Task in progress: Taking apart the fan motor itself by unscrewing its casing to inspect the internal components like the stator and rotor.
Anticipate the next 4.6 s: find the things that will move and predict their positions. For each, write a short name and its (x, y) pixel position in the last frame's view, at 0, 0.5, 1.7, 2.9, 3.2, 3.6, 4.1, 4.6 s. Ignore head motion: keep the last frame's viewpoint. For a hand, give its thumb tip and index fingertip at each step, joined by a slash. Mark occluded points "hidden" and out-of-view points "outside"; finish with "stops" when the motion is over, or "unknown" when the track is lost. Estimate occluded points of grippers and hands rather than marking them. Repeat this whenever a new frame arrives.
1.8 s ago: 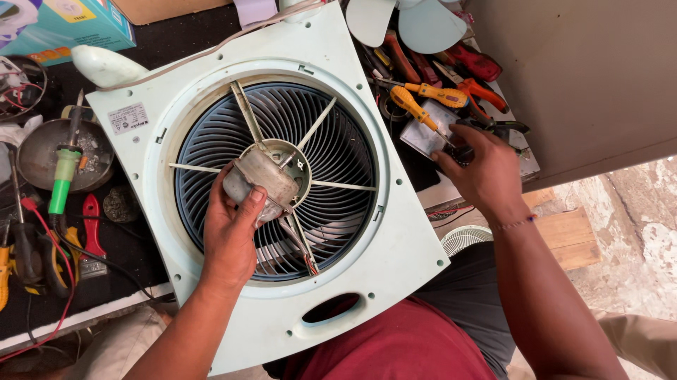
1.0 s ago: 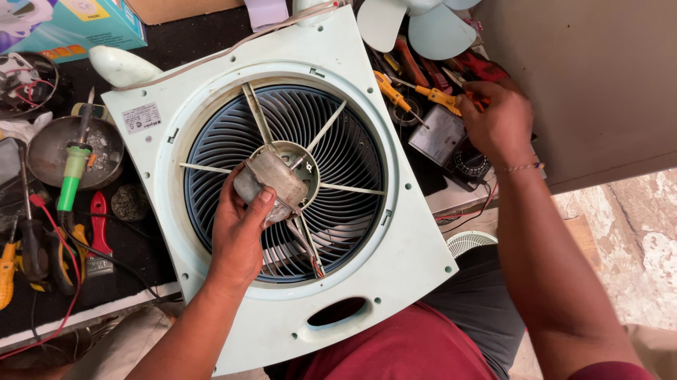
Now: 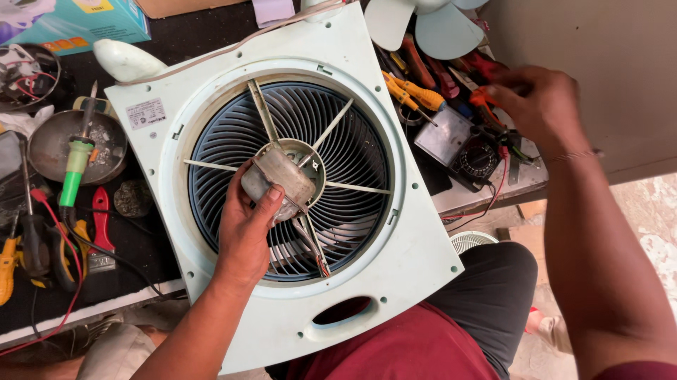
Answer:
silver metal fan motor: (278, 184) (278, 182) (278, 185) (276, 198) (273, 198) (272, 195) (264, 198) (264, 199)
small yellow screwdriver with pale handle: hidden hidden hidden hidden hidden (499, 213) (358, 224) (327, 227)
green and black pliers: (508, 140) (513, 138) (526, 139) (436, 103) stops
left hand: (276, 192)/(255, 160) (275, 190)/(257, 160) (275, 191)/(257, 159) (288, 225)/(254, 172) (288, 225)/(251, 176) (280, 217)/(243, 170) (263, 206)/(240, 175) (263, 208)/(241, 176)
right hand: (487, 89)/(493, 80) (504, 166)/(508, 159) (530, 152)/(536, 140) (517, 162)/(529, 153) unknown

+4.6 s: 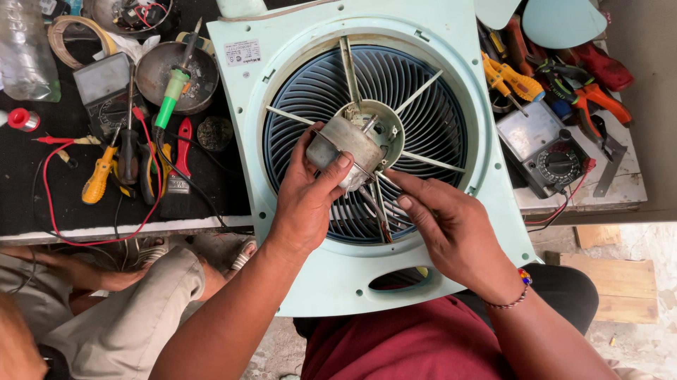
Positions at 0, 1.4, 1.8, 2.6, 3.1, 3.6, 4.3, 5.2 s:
silver metal fan motor: (345, 153) (353, 157) (359, 156) (370, 159) (372, 156) (375, 156) (390, 173) (394, 169)
small yellow screwdriver with pale handle: (407, 190) hidden hidden (428, 193) (430, 191) (432, 191) (433, 174) (443, 168)
left hand: (345, 160)/(324, 128) (373, 174)/(334, 132) (383, 178)/(338, 133) (393, 186)/(349, 128) (395, 185)/(352, 124) (396, 186)/(356, 123) (411, 213)/(382, 134) (409, 208)/(379, 132)
right hand: (404, 203)/(390, 173) (406, 215)/(386, 175) (413, 215)/(390, 176) (425, 209)/(397, 182) (428, 207)/(402, 182) (429, 206)/(403, 186) (404, 186)/(400, 177) (409, 179)/(404, 173)

